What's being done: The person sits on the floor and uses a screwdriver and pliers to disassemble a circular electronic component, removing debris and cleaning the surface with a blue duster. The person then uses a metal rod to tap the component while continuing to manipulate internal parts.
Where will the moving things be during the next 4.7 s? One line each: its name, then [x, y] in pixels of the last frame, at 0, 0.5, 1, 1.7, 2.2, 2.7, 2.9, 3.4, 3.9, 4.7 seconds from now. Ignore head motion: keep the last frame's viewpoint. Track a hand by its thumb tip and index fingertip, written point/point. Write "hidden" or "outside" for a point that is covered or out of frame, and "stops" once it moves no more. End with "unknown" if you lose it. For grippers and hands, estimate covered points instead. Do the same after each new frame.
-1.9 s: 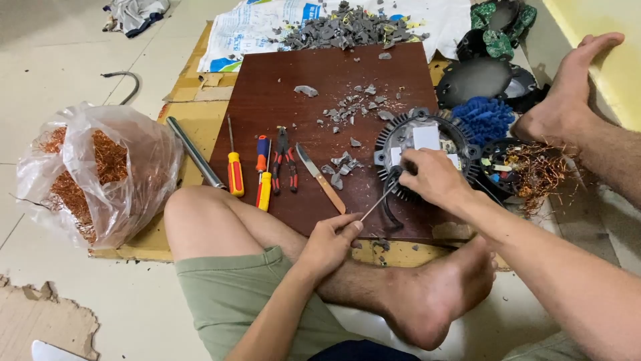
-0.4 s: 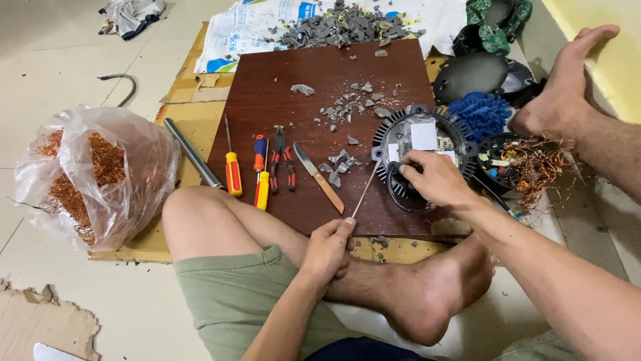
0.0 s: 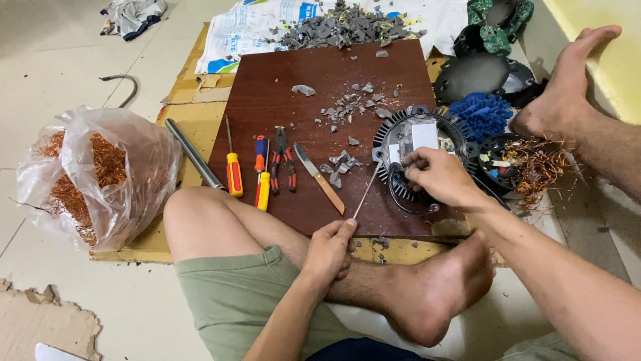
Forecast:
screwdriver with dark blue handle: [353, 221] [354, 221] [358, 222] [360, 200] [356, 204] [345, 190] [355, 205] [334, 183] [358, 210] [360, 186]
left hand: [351, 220]/[356, 234] [353, 222]/[360, 229] [358, 221]/[358, 223] [368, 206]/[366, 203] [364, 204]/[364, 202] [352, 193]/[355, 186] [351, 220]/[357, 201] [343, 179]/[350, 174] [363, 211]/[364, 202] [371, 190]/[365, 190]
right hand: [408, 172]/[404, 165] [376, 185]/[400, 159] [406, 176]/[427, 144] [405, 182]/[434, 136] [404, 183]/[434, 138] [401, 184]/[432, 141] [401, 182]/[433, 139] [401, 180]/[433, 136] [399, 180]/[434, 139] [394, 183]/[424, 149]

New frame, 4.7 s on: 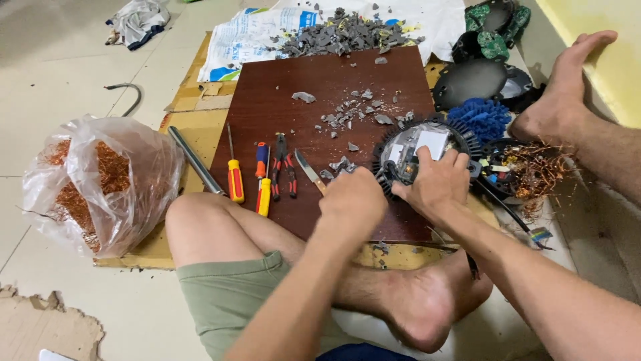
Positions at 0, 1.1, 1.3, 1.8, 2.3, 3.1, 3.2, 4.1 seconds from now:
round black finned electronic component with cables: [426, 160] [431, 152] [433, 155] [431, 161] [407, 191] [408, 203] [408, 202] [405, 189]
screwdriver with dark blue handle: [361, 192] [378, 191] [376, 196] [370, 195] [325, 198] [376, 210] [377, 207] [417, 199]
left hand: [371, 195]/[365, 195] [387, 201]/[385, 191] [378, 198]/[378, 189] [377, 198]/[376, 192] [325, 202]/[333, 188] [380, 208]/[384, 199] [384, 210]/[393, 202] [421, 196]/[423, 182]
right hand: [394, 188]/[423, 154] [406, 179]/[429, 148] [410, 184]/[435, 156] [432, 140]/[457, 109] [420, 171]/[453, 160] [412, 158]/[426, 149] [411, 157]/[424, 150] [442, 161]/[459, 162]

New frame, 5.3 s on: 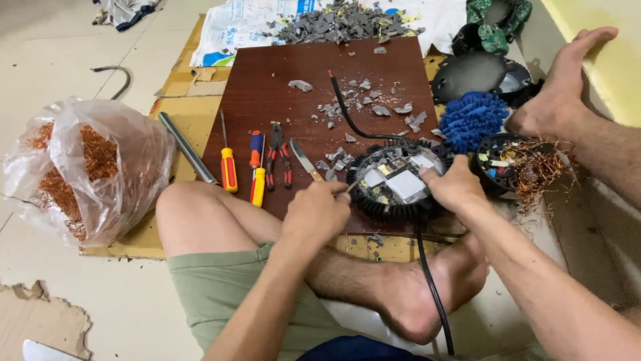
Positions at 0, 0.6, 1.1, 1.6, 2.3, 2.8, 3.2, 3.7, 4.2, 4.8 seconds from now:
round black finned electronic component with cables: [400, 178] [396, 183] [397, 185] [405, 185] [403, 209] [405, 204] [408, 197] [409, 187] stops
screwdriver with dark blue handle: [339, 199] [335, 196] [326, 202] [325, 221] [337, 225] [341, 229] [350, 230] [353, 225] [342, 213] [351, 220]
left hand: [345, 196]/[345, 188] [345, 188]/[351, 189] [324, 202]/[331, 200] [334, 222]/[332, 216] [342, 232]/[337, 232] [344, 234]/[340, 232] [354, 238]/[351, 223] [354, 226]/[353, 211] [344, 213]/[345, 215] [350, 215]/[352, 205]
right hand: [425, 170]/[458, 159] [424, 155]/[433, 140] [424, 154]/[435, 137] [419, 150]/[446, 153] [386, 162]/[409, 157] [391, 156]/[413, 152] [392, 149]/[419, 137] [398, 139]/[423, 135] [400, 142]/[422, 133] [405, 135]/[430, 132]

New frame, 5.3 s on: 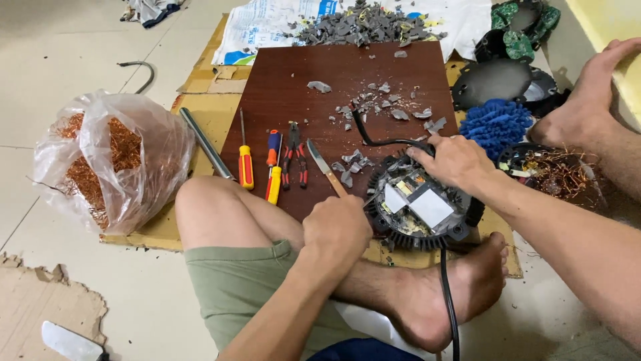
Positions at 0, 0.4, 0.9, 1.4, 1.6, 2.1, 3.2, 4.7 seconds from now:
round black finned electronic component with cables: [423, 200] [428, 207] [421, 210] [424, 213] [428, 213] [424, 210] [430, 200] [426, 208]
screwdriver with dark blue handle: [354, 214] [347, 215] [340, 221] [351, 220] [360, 210] [363, 242] [352, 226] [378, 237]
left hand: [356, 218]/[354, 217] [350, 212]/[350, 212] [339, 230]/[341, 227] [354, 225]/[346, 220] [367, 219]/[359, 210] [362, 257]/[361, 247] [355, 227]/[358, 215] [382, 238]/[378, 225]
right hand: [409, 151]/[432, 145] [419, 160]/[445, 167] [415, 175]/[439, 168] [414, 175]/[442, 160] [415, 173]/[443, 158] [413, 172]/[440, 157] [428, 164]/[446, 149] [421, 164]/[450, 160]

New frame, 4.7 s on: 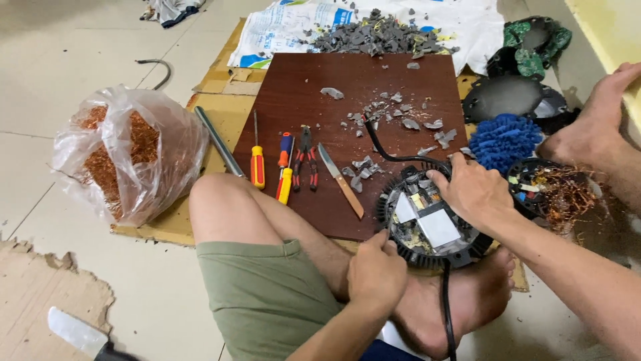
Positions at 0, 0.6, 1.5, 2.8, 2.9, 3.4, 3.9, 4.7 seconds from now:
screwdriver with dark blue handle: [387, 242] [356, 228] [339, 237] [401, 241] [401, 243] [340, 235] [363, 239] [372, 225]
left hand: [391, 242]/[387, 230] [363, 230]/[365, 221] [333, 236]/[350, 231] [402, 247]/[399, 248] [403, 249]/[399, 250] [337, 237]/[348, 227] [364, 237]/[370, 225] [369, 234]/[377, 219]

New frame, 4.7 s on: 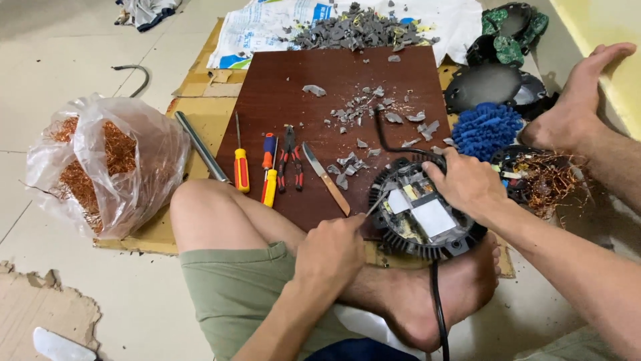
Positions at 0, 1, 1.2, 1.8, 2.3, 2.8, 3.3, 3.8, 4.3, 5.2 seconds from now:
round black finned electronic component with cables: [426, 207] [423, 206] [424, 206] [422, 205] [423, 204] [424, 205] [425, 203] [425, 203] [424, 204] [398, 116]
screwdriver with dark blue handle: [357, 225] [342, 244] [344, 245] [347, 246] [355, 235] [371, 219] [364, 231] [350, 238] [331, 212] [369, 219]
left hand: [354, 234]/[362, 218] [340, 246]/[347, 229] [343, 250]/[348, 232] [343, 253]/[347, 237] [357, 246]/[354, 248] [374, 226]/[373, 229] [363, 236]/[364, 221] [351, 234]/[352, 224] [340, 237]/[328, 203] [405, 121]/[388, 120]
right hand: [425, 165]/[449, 160] [378, 203]/[391, 187] [381, 186]/[394, 184] [378, 193]/[392, 187] [385, 176]/[394, 177] [382, 183]/[391, 175] [383, 180]/[399, 176] [407, 160]/[416, 160] [424, 152]/[434, 152] [407, 63]/[404, 89]

